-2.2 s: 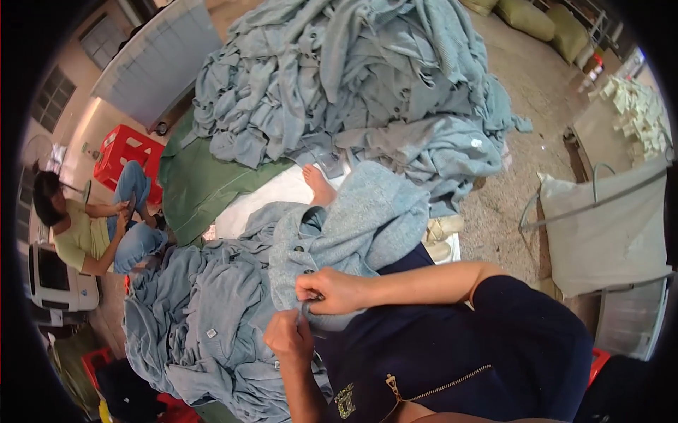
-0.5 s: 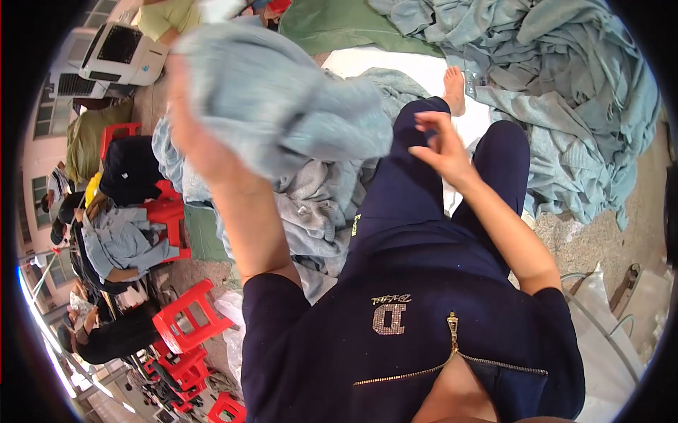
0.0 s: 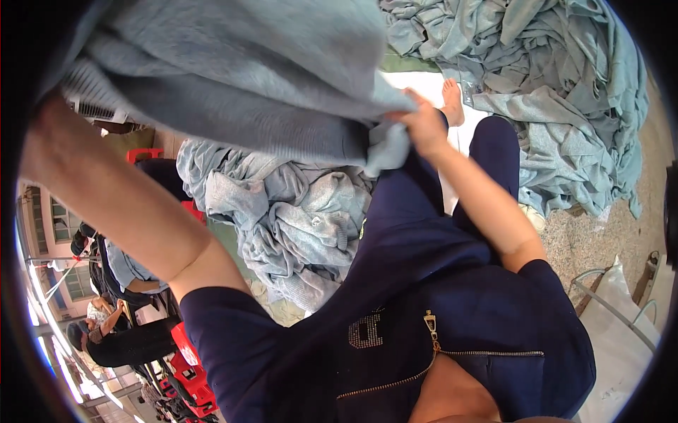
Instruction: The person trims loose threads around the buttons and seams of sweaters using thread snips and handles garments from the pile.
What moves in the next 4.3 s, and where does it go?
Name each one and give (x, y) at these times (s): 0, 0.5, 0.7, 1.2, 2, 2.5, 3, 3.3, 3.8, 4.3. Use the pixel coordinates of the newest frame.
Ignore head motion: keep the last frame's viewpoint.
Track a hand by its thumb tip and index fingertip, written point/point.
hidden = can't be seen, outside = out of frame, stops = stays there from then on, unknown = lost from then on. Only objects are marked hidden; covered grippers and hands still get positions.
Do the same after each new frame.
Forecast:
black thread snips: hidden hidden hidden hidden hidden (517, 140) (547, 171) (543, 190) (456, 219) (450, 195)
light blue knit cardigan: (238, 79) (266, 100) (275, 106) (299, 125) (441, 193) (442, 198) (451, 191) (457, 196) (458, 155) (441, 158)

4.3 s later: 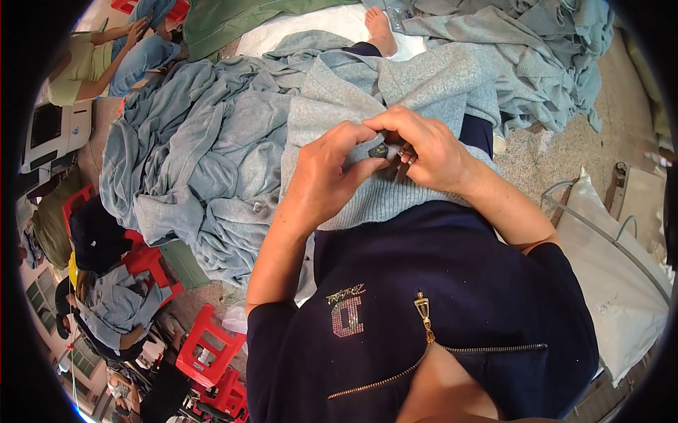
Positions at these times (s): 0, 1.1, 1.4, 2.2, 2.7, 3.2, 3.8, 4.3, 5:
black thread snips: (406, 158) (459, 161) (466, 140) (406, 180) (395, 159) (452, 143) (391, 209) (394, 164) (425, 171)
light blue knit cardigan: (381, 111) (385, 128) (386, 123) (383, 111) (384, 106) (379, 122) (376, 106) (377, 102) (373, 125)
left hand: (380, 164)/(369, 135) (320, 192)/(316, 184) (296, 176)/(301, 175) (380, 179)/(366, 159) (360, 166)/(351, 160) (294, 185)/(292, 174) (360, 181)/(356, 162) (364, 171)/(346, 158) (291, 214)/(288, 199)
right hand: (393, 150)/(380, 129) (452, 164)/(449, 151) (464, 143)/(453, 125) (378, 178)/(381, 165) (376, 157)/(382, 146) (440, 149)/(436, 135) (378, 180)/(372, 171) (377, 169)/(376, 146) (423, 181)/(420, 168)

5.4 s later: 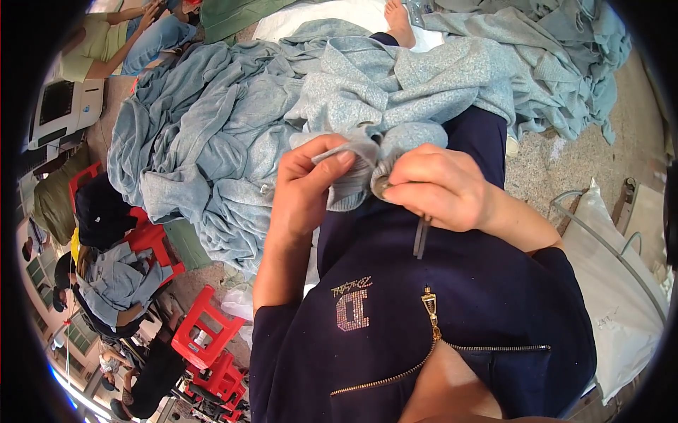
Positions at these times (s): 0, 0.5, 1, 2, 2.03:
black thread snips: (422, 233) (410, 215) (417, 201) (510, 94) (515, 95)
light blue knit cardigan: (392, 100) (392, 97) (390, 96) (388, 124) (387, 124)
left hand: (348, 154)/(357, 151) (365, 155)/(373, 158) (386, 203)/(378, 185) (309, 238)/(308, 234) (309, 238)/(308, 236)
right hand: (402, 194)/(398, 185) (392, 179)/(394, 174) (395, 190)/(398, 171) (501, 96)/(494, 83) (506, 96)/(500, 84)

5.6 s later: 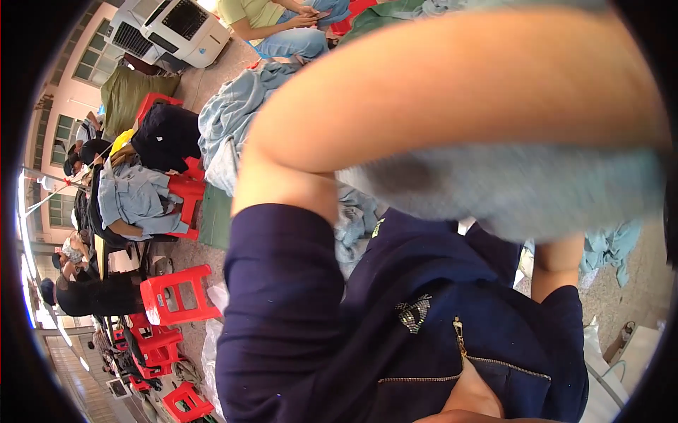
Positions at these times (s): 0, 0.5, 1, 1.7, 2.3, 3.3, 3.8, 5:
black thread snips: hidden hidden hidden hidden (544, 257) (527, 265) hidden (488, 187)
light blue knit cardigan: (498, 190) (382, 199) (401, 213) (477, 212) (460, 213) (470, 194) (460, 197) (454, 185)
left hand: (626, 80)/(624, 78) (519, 266)/(517, 260) (300, 212)/(298, 197) (407, 255)/(395, 238) (380, 188)/(383, 171) (419, 125)/(426, 120) (365, 148)/(366, 135) (410, 188)/(409, 186)
right hand: (586, 80)/(545, 68) (476, 234)/(471, 220) (498, 181)/(487, 172) (637, 233)/(631, 225) (522, 262)/(525, 247) (519, 257)/(528, 248) (519, 239)/(522, 228) (473, 195)/(467, 187)

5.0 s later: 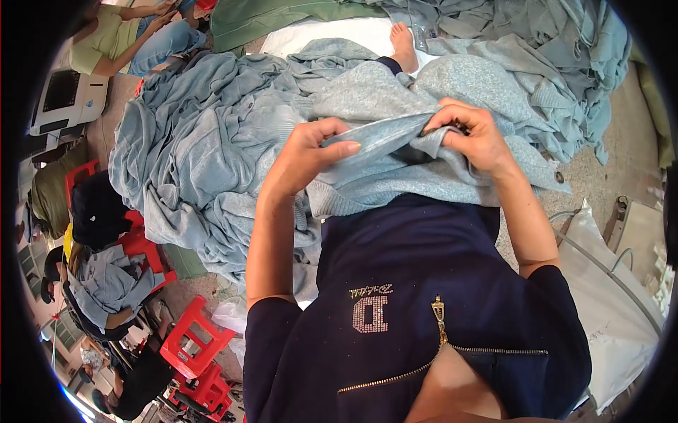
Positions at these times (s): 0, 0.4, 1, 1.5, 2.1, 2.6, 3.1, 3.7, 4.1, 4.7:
black thread snips: (458, 127) (428, 188) (418, 158) (436, 141) (473, 152) (421, 204) (420, 174) (431, 155) (467, 162) (435, 211)
light blue knit cardigan: (413, 132) (432, 122) (425, 112) (427, 112) (418, 131) (417, 121) (413, 115) (413, 115) (412, 134) (407, 121)
left hand: (357, 151)/(356, 147) (384, 136)/(384, 136) (392, 161)/(387, 138) (398, 150)/(381, 149) (322, 169)/(313, 166) (403, 189)/(391, 169) (388, 177)/(377, 165) (390, 162)/(393, 157) (322, 179)/(315, 172) (414, 178)/(406, 164)
right hand: (440, 140)/(430, 132) (414, 161)/(411, 153) (402, 156)/(402, 134) (413, 145)/(421, 136) (464, 156)/(458, 142) (408, 184)/(412, 177) (401, 171)/(410, 162) (409, 162)/(413, 153) (468, 168)/(465, 153) (424, 180)/(423, 176)

